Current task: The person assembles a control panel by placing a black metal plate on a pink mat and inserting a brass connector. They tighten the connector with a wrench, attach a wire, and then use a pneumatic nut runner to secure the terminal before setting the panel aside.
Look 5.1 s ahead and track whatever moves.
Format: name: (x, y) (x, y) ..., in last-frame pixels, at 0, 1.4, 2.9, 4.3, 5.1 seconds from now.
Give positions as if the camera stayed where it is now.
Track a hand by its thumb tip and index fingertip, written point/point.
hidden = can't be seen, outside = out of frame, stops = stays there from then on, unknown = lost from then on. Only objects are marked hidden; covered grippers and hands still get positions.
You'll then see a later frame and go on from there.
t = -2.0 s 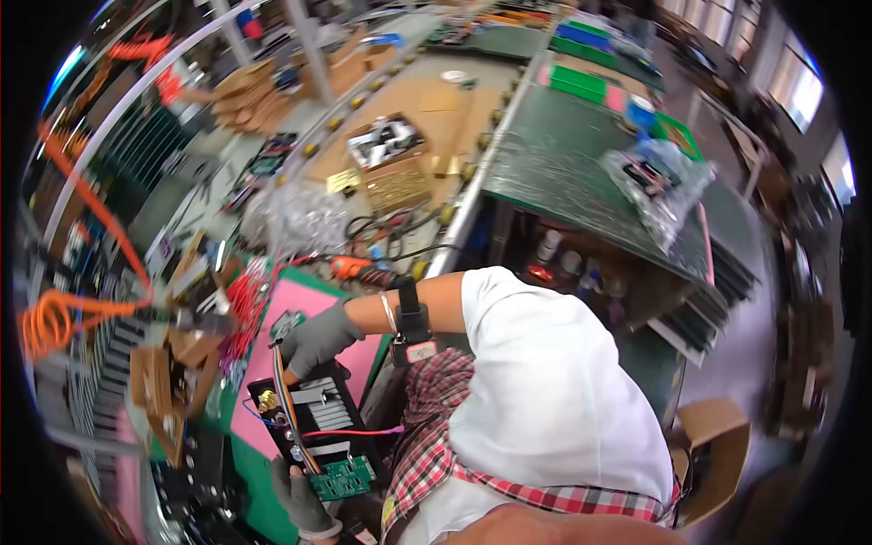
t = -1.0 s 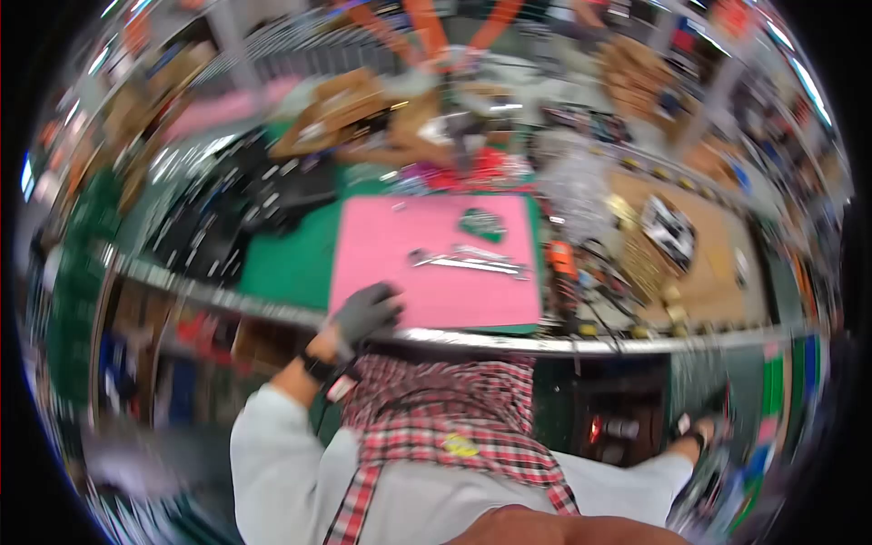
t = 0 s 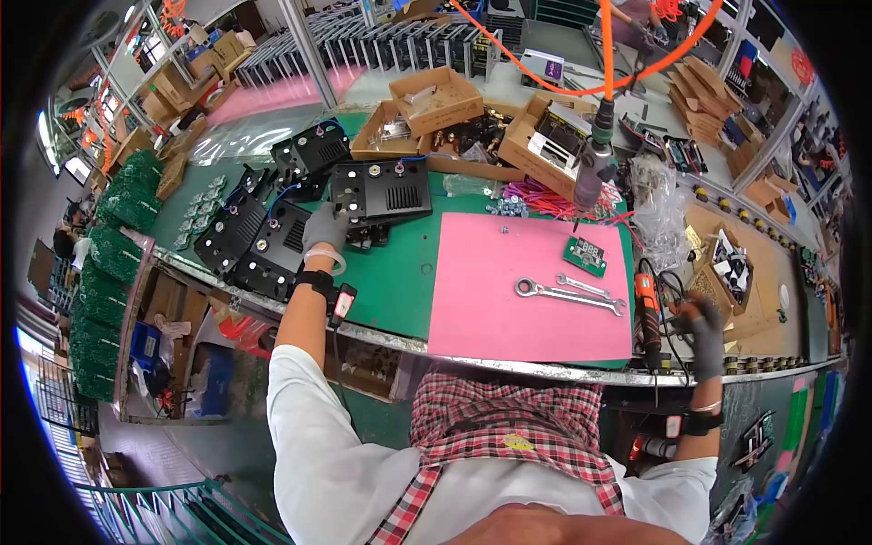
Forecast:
black metal plate with blue wire: (381, 191) (478, 299) stops
left hand: (345, 211)/(331, 207) (463, 236)/(460, 230) (419, 446)/(427, 428) (282, 377)/(276, 356) unknown
right hand: (691, 309)/(690, 295) (512, 323)/(516, 285) (369, 394)/(367, 392) (798, 238)/(798, 229) unknown

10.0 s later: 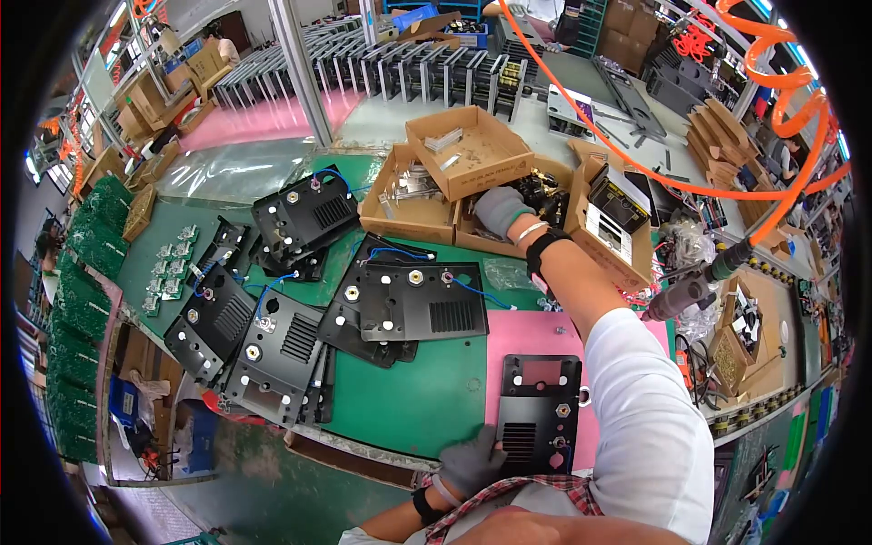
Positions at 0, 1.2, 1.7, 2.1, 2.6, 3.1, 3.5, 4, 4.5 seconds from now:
large silver ratchet wrench: (611, 390) (611, 390) (611, 390) (611, 390) (608, 400) (601, 435) (617, 428) stops
red and brass terminal connector: hidden (612, 455) (627, 437) (625, 432) (608, 430) (614, 428) (627, 429) stops
left hand: (501, 443)/(491, 433) (608, 460)/(605, 443) (621, 437)/(625, 435) (624, 431)/(624, 435) (604, 432)/(610, 432) (610, 425)/(617, 429) (623, 429)/(630, 431) (633, 425)/(632, 426) (626, 423)/(629, 438)
right hand: (487, 210)/(490, 209) (626, 458)/(630, 436) (628, 442)/(639, 423) (635, 425)/(641, 408) (629, 411)/(631, 402) (640, 445)/(640, 439) (641, 440)/(643, 432) (630, 426)/(633, 418) (633, 431)/(633, 409)

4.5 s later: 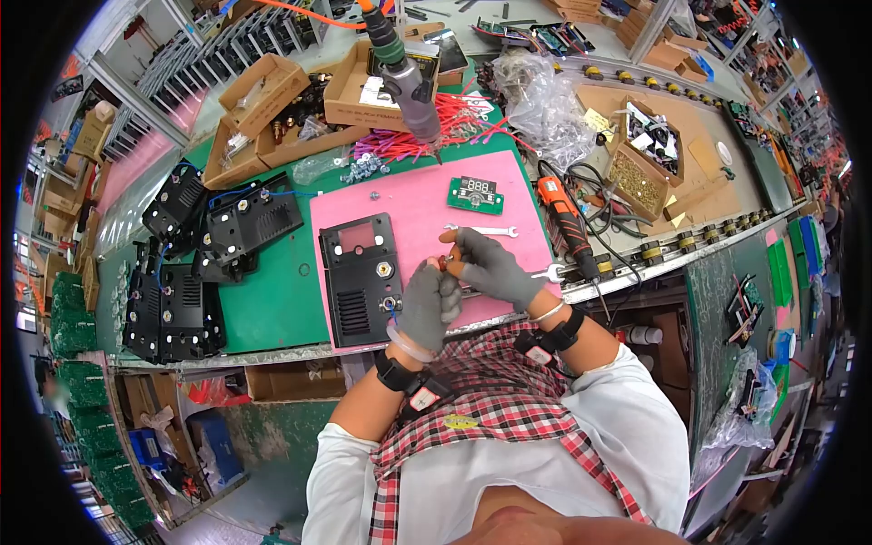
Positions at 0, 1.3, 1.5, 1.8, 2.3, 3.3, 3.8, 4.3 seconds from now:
right hand: (453, 268)/(444, 243) (456, 262)/(446, 245) (453, 262)/(447, 246) (457, 268)/(454, 262) (449, 268)/(449, 257) (452, 264)/(448, 254) stops

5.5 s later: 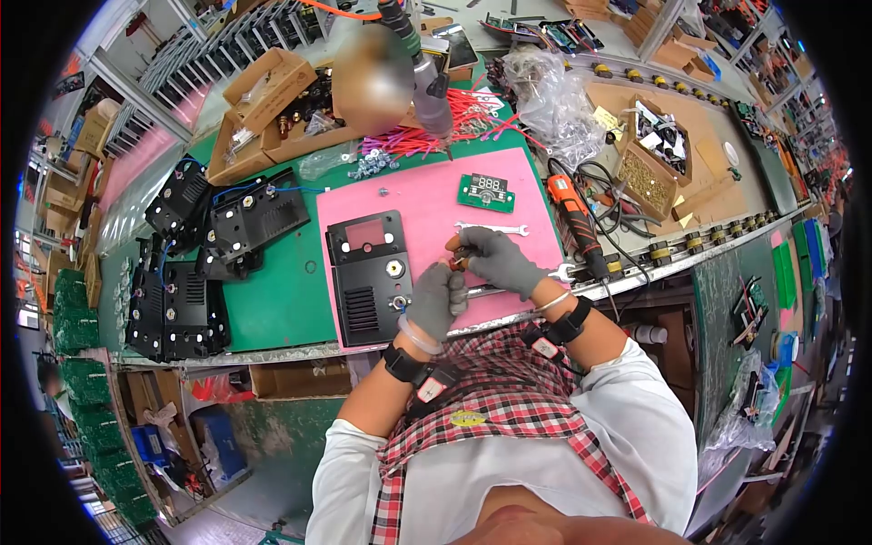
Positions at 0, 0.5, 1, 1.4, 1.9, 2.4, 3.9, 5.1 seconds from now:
black metal plate with blue wire: (371, 278) (371, 278) (371, 278) (371, 278) (371, 278) (371, 278) (345, 318) (365, 325)
red and brass terminal connector: (455, 263) (456, 263) (443, 263) (433, 271) (423, 285) (376, 305) hidden hidden
small red insulating washer: hidden hidden hidden hidden hidden (430, 250) (415, 261) (423, 258)
left hand: (444, 259)/(450, 279) (447, 258)/(452, 276) (436, 260)/(446, 275) (425, 269)/(435, 288) (414, 282)/(421, 298) (362, 301)/(380, 309) (356, 344)/(370, 328) (380, 345)/(383, 356)
right hand: (463, 262)/(451, 248) (464, 260)/(449, 245) (478, 255)/(468, 245) (466, 268)/(459, 250) (436, 292)/(432, 274) (433, 253)/(434, 245) (384, 343)/(378, 302) (429, 263)/(421, 255)

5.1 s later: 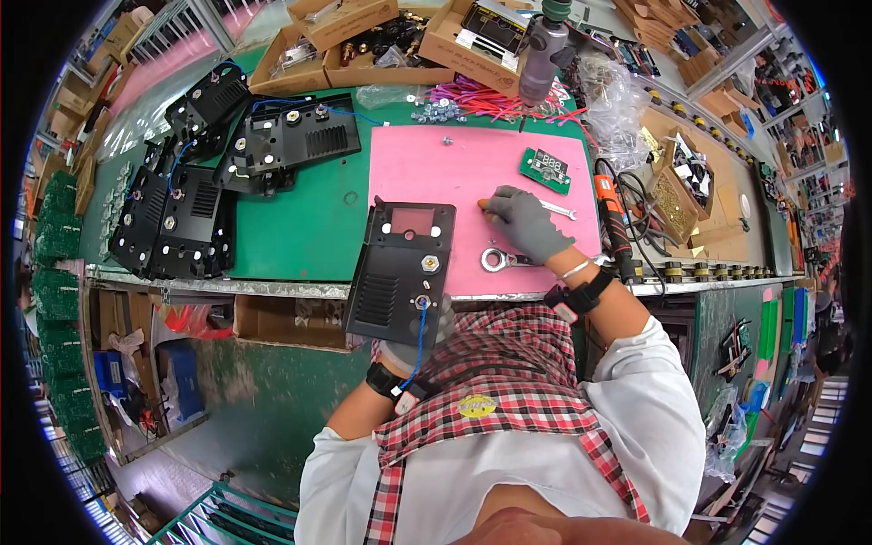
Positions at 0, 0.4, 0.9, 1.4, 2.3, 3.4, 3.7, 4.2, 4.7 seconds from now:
black metal plate with blue wire: (402, 271) (396, 275) (389, 268) (386, 270) (404, 272) (417, 254) (418, 255) (422, 252) (426, 251)
red and brass terminal connector: hidden hidden hidden hidden (430, 281) (444, 274) (447, 273) (453, 271) (454, 269)
small red insulating washer: (488, 213) hidden hidden hidden hidden (445, 272) (448, 271) (456, 269) (460, 266)
left hand: (424, 293)/(423, 307) (404, 300)/(419, 306) (434, 276)/(437, 287) (418, 283)/(421, 294) (432, 308)/(441, 293) (421, 320)/(425, 281) (427, 315)/(436, 283) (430, 310)/(441, 297) (424, 312)/(441, 283)
right hand: (487, 221)/(480, 211) (428, 297)/(420, 289) (427, 288)/(420, 288) (436, 291)/(427, 288) (444, 278)/(437, 271) (453, 276)/(450, 267) (457, 273)/(456, 267) (458, 274)/(455, 267) (526, 225)/(522, 217)

